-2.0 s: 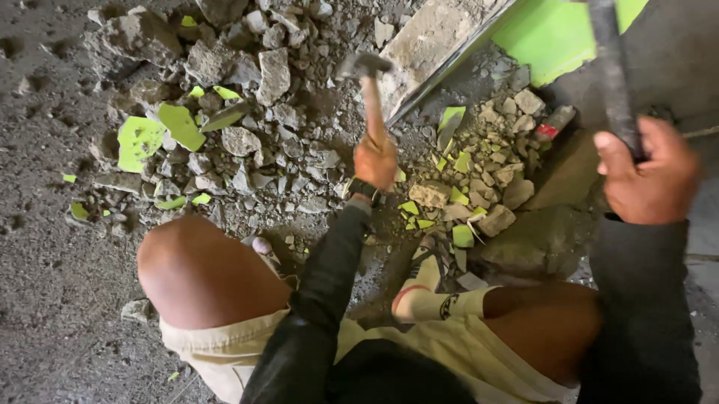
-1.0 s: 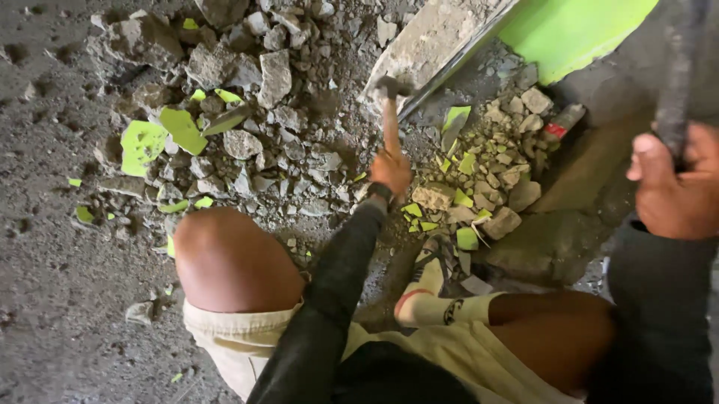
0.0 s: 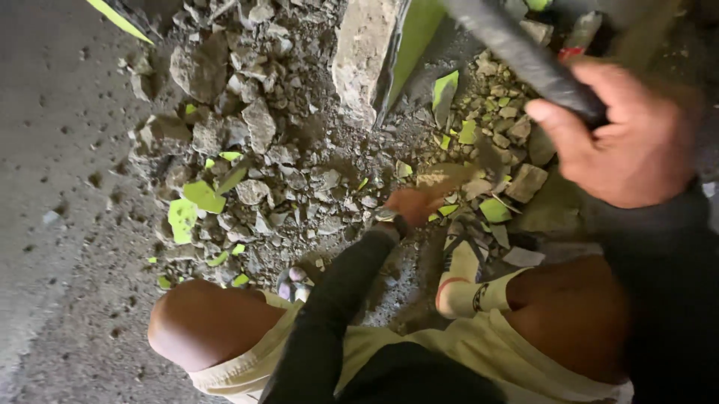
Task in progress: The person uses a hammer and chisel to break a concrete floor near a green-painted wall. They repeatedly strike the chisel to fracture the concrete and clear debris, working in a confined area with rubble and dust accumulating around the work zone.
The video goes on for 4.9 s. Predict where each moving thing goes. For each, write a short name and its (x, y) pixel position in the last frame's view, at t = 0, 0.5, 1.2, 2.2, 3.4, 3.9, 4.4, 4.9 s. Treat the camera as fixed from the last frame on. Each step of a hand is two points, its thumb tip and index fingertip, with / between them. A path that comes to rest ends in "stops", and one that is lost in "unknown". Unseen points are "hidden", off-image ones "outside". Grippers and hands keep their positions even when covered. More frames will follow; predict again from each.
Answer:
wooden-handled claw hammer: (449, 183) (405, 158) (426, 173) (396, 153) (469, 191) (375, 189) (386, 189) (386, 171)
chisel with dark rubber sleeve: (521, 54) (534, 43) (495, 48) (477, 41) (461, 37) (524, 42) (485, 36) (470, 35)
left hand: (440, 200)/(421, 196) (400, 184)/(403, 157) (420, 197)/(426, 172) (362, 174)/(344, 155) (443, 201)/(422, 191) (376, 214)/(374, 186) (389, 220)/(373, 213) (387, 195)/(373, 192)
right hand: (544, 101)/(563, 71) (546, 96)/(573, 70) (521, 99)/(540, 87) (517, 87)/(537, 78) (501, 79)/(516, 72) (532, 75)/(552, 58) (516, 85)/(529, 68) (512, 86)/(520, 67)

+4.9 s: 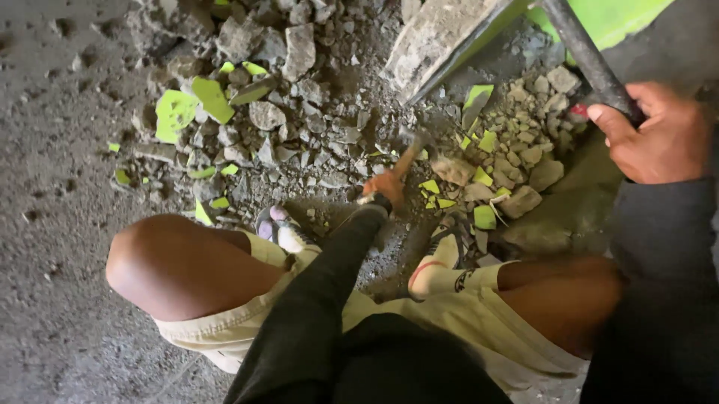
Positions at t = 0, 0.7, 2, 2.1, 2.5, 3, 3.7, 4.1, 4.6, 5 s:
wooden-handled claw hammer: (406, 160) (376, 154) (385, 147) (406, 157) (388, 143) (449, 202) (447, 194) (440, 160) (393, 152) (431, 166)
chisel with dark rubber sleeve: (583, 50) (581, 93) (601, 100) (597, 96) (553, 86) (534, 85) (510, 84) (532, 82) (540, 77) (525, 88)
left hand: (400, 184)/(386, 178) (367, 168)/(354, 170) (375, 162)/(351, 166) (391, 174)/(372, 176) (389, 160)/(385, 159) (424, 193)/(421, 185) (430, 187)/(419, 172) (430, 172)/(410, 174) (387, 167)/(371, 161) (426, 162)/(408, 162)
right hand: (603, 112)/(618, 97) (594, 132)/(607, 120) (607, 138)/(627, 125) (602, 136)/(619, 128) (586, 136)/(603, 132) (576, 135)/(597, 115) (560, 135)/(579, 119) (579, 131)/(603, 127) (588, 136)/(616, 117) (576, 140)/(602, 125)

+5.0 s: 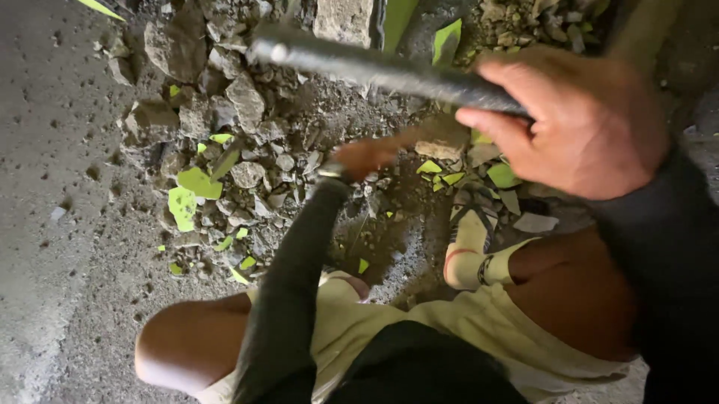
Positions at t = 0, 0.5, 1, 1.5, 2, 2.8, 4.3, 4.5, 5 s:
wooden-handled claw hammer: (404, 138) (444, 144) (418, 134) (380, 132) (364, 143) (394, 131) (390, 148) (379, 148) (313, 133)
chisel with dark rubber sleeve: (384, 71) (362, 77) (374, 70) (372, 60) (380, 76) (384, 59) outside outside outside
left hand: (392, 141)/(383, 142) (436, 159)/(416, 151) (411, 158)/(398, 154) (379, 155)/(377, 137) (369, 149)/(352, 165) (392, 159)/(372, 168) (402, 179)/(401, 186) (379, 178)/(383, 167) (325, 146)/(316, 134)
right hand: (476, 96)/(493, 70) (460, 102)/(472, 74) (472, 105)/(491, 73) (479, 98)/(500, 67) (477, 100)/(498, 83) (473, 93)/(498, 77) (543, 8)/outside (541, 5)/outside (514, 44)/(521, 40)

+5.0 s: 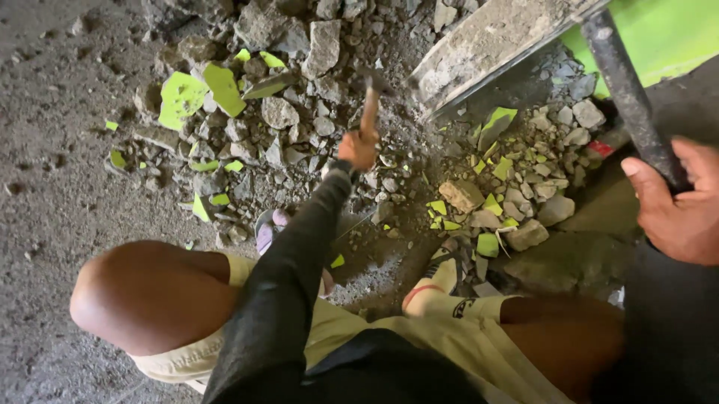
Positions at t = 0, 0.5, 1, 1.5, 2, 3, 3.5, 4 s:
wooden-handled claw hammer: (370, 111) (388, 74) (352, 105) (346, 56) (374, 76) (328, 19) (341, 24) (349, 50)
chisel with dark rubber sleeve: (629, 95) (625, 129) (603, 119) (605, 127) (595, 119) (612, 134) (620, 143) (614, 137)
left hand: (371, 130)/(372, 115) (387, 84)/(380, 76) (351, 118)/(364, 86) (324, 84)/(360, 28) (385, 61)/(365, 80) (340, 64)/(331, 61) (353, 63)/(337, 60) (340, 88)/(355, 32)
right hand: (635, 166)/(641, 167) (635, 192)/(647, 201) (620, 183)/(634, 173) (624, 188)/(639, 184) (608, 183)/(617, 197) (626, 197)/(650, 181) (636, 207)/(659, 186) (631, 202)/(656, 181)

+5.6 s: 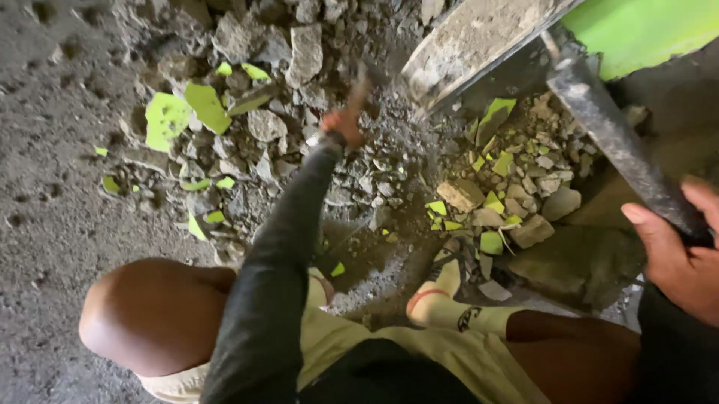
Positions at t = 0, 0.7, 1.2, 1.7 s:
wooden-handled claw hammer: (357, 95) (347, 71) (360, 101) (386, 138)
chisel with dark rubber sleeve: (617, 144) (620, 159) (615, 141) (617, 145)
left hand: (364, 130)/(358, 71) (335, 100)/(347, 70) (350, 126)/(368, 73) (377, 158)/(382, 137)
right hand: (636, 213)/(658, 196) (639, 221)/(655, 205) (637, 210)/(666, 188) (643, 206)/(670, 186)

